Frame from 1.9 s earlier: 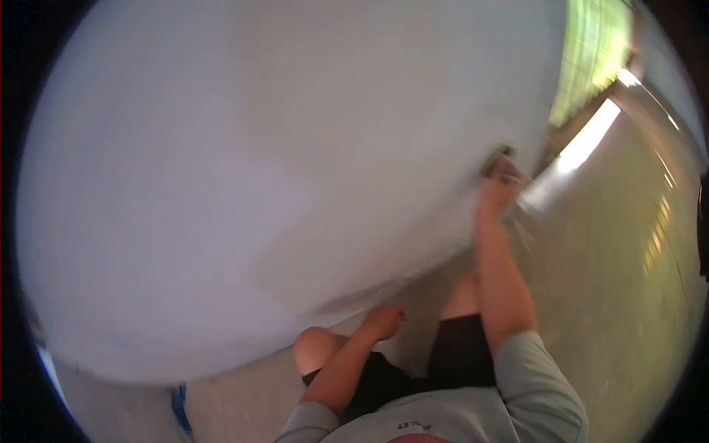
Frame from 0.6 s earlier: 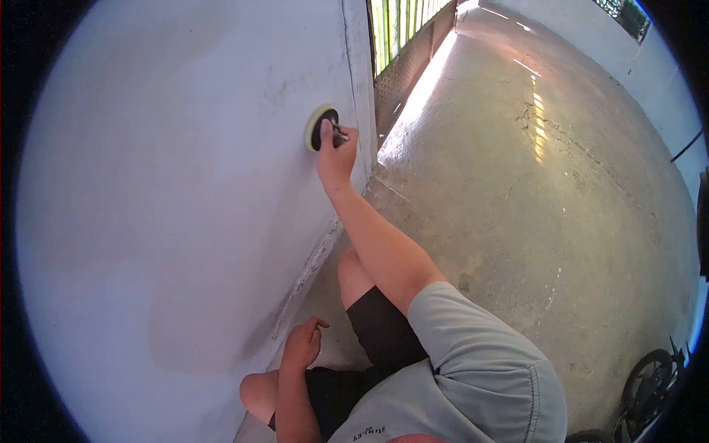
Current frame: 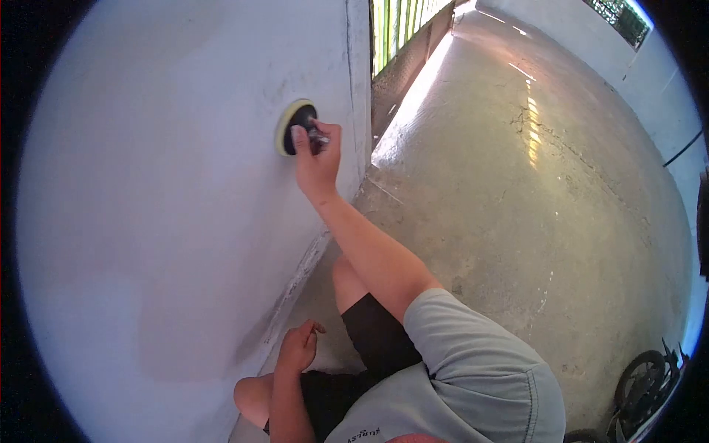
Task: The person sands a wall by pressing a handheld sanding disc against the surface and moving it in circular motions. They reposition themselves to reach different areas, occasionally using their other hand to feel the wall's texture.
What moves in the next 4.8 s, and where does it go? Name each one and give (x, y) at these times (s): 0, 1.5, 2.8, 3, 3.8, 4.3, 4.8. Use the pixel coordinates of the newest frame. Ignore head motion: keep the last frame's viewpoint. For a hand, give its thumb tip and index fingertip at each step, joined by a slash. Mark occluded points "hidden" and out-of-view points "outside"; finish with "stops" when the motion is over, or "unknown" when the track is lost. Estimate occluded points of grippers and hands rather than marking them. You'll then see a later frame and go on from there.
black and yellow sanding disc: (297, 126) (318, 131) (298, 127) (329, 144) (319, 134) (305, 127) (329, 138)
right hand: (297, 129)/(312, 125) (320, 125)/(327, 130) (300, 129)/(313, 124) (333, 136)/(336, 142) (332, 128)/(334, 138) (313, 122)/(322, 126) (334, 125)/(337, 133)

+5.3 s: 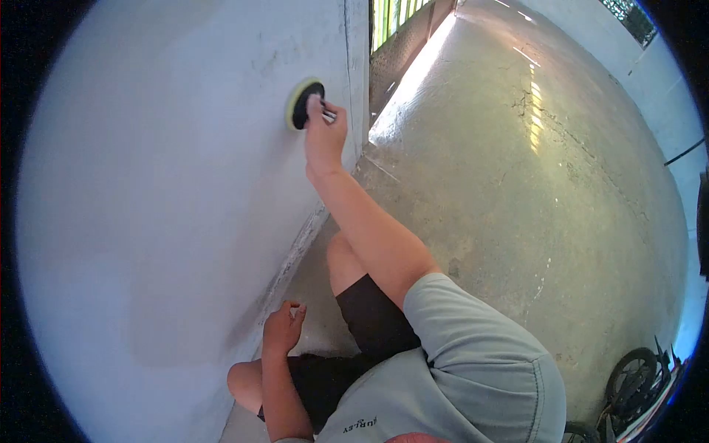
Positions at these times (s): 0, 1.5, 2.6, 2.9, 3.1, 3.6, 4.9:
black and yellow sanding disc: (306, 104) (328, 106) (311, 95) (195, 191) (279, 99) (227, 147) (249, 121)
right hand: (315, 98)/(319, 106) (340, 103)/(334, 117) (315, 92)/(324, 97) (201, 219)/(208, 188) (267, 111)/(287, 103) (223, 163)/(244, 136) (245, 131)/(269, 114)

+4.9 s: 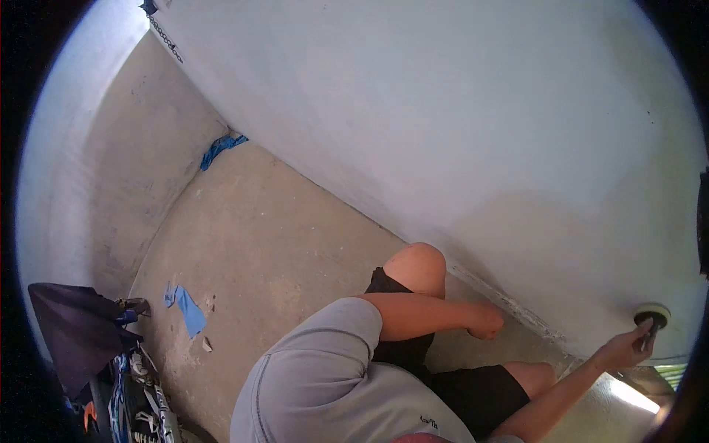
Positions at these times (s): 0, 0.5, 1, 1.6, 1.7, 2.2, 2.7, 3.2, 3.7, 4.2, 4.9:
black and yellow sanding disc: (651, 317) (641, 309) (647, 314) (638, 305) (650, 320) (641, 313) (639, 303) (646, 330) (638, 342) (650, 333) (654, 323)
left hand: (489, 333)/(482, 329) (488, 332)/(483, 328) (489, 334)/(480, 329) (488, 335)/(479, 330) (491, 338)/(478, 331) (484, 340)/(477, 328) (487, 340)/(477, 329) (487, 342)/(476, 331) (490, 342)/(483, 332) (489, 344)/(483, 332) (486, 348)/(481, 337)
right hand: (648, 318)/(650, 330) (638, 312)/(644, 321) (641, 314)/(646, 320) (630, 308)/(640, 318) (644, 315)/(648, 328) (639, 318)/(641, 326) (630, 309)/(644, 317) (647, 330)/(644, 335) (642, 344)/(634, 353) (650, 336)/(649, 343) (649, 319)/(652, 333)

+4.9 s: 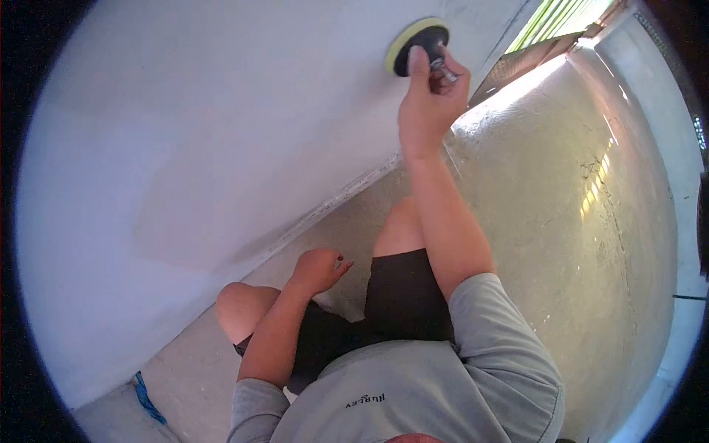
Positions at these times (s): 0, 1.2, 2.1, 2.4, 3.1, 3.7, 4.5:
black and yellow sanding disc: (419, 48) (392, 62) (437, 63) (390, 70) (393, 66) (435, 61) (425, 62)
right hand: (403, 55)/(434, 53) (382, 76)/(411, 68) (434, 65)/(447, 70) (381, 87)/(405, 72) (383, 83)/(406, 68) (430, 64)/(448, 62) (422, 68)/(440, 64)

